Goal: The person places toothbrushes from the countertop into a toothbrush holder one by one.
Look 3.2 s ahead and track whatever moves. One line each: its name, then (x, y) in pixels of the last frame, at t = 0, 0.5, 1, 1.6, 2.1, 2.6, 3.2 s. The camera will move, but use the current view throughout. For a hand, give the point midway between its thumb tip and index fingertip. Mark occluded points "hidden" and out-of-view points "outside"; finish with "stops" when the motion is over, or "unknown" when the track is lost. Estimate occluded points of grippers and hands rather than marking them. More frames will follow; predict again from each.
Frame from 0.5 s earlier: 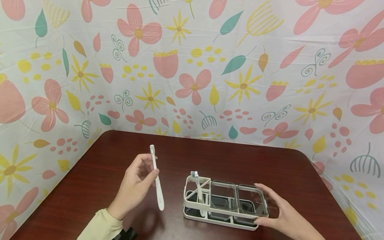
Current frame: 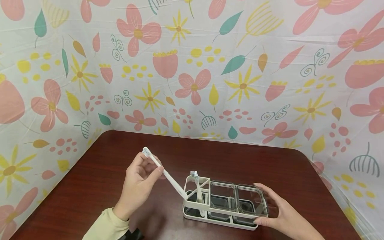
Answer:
white toothbrush: (165, 173) (181, 177) (190, 181) (199, 187) (202, 194) (201, 195) (202, 198)
left hand: (166, 165) (182, 170) (194, 175) (206, 183) (206, 190) (206, 193) (207, 195)

